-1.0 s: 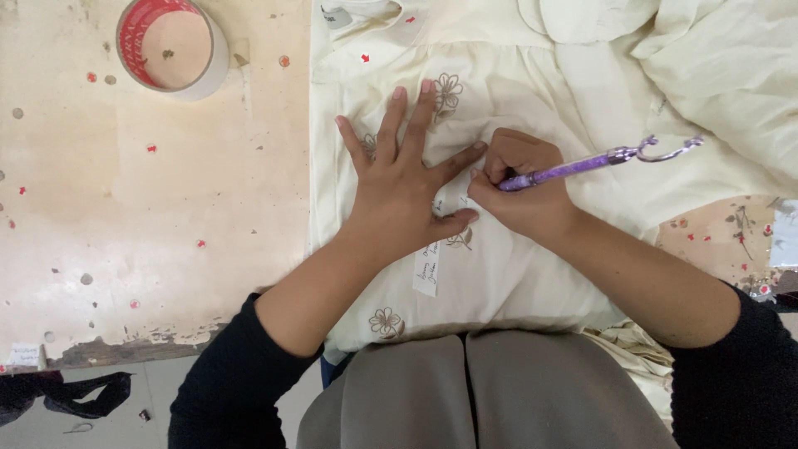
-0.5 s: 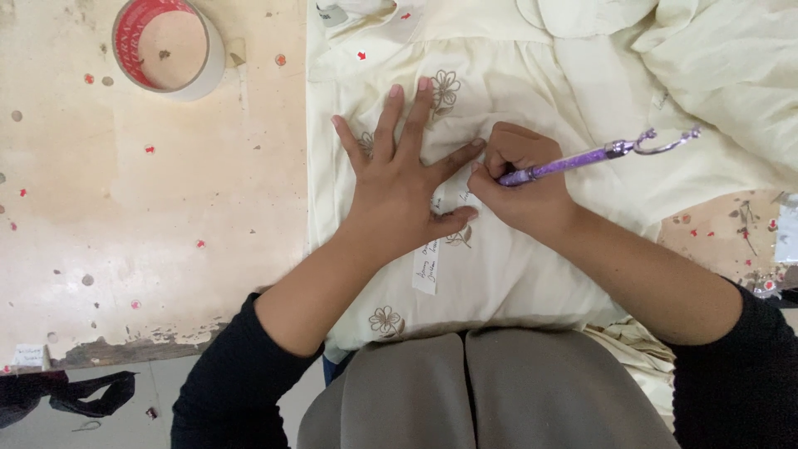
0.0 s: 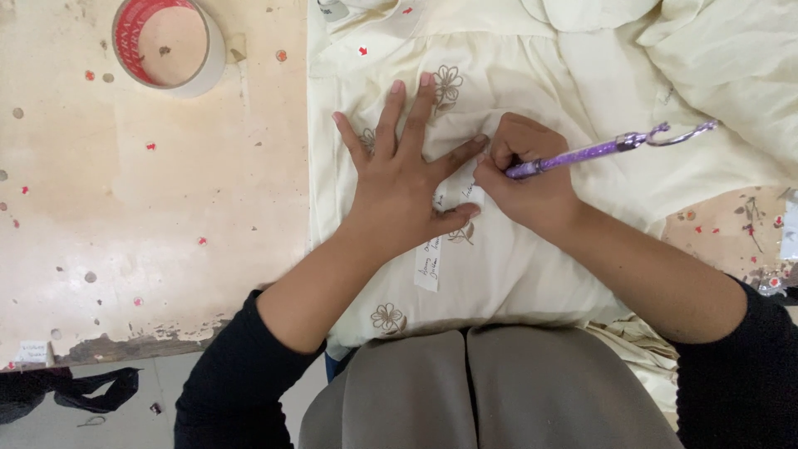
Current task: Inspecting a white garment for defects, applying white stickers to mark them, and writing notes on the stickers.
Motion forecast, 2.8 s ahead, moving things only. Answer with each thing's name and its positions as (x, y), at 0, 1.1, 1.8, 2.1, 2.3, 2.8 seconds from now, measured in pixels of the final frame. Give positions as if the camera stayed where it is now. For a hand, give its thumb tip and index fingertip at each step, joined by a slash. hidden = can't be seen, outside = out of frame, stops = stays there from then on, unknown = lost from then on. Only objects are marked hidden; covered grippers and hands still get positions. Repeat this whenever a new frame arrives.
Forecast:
purple pen with silver ornament: (594, 151) (596, 129) (601, 135) (600, 132) (608, 131) (601, 129)
right hand: (485, 157)/(517, 172) (489, 140)/(519, 157) (497, 137)/(527, 155) (500, 135)/(530, 153) (500, 130)/(531, 150) (503, 128)/(533, 143)

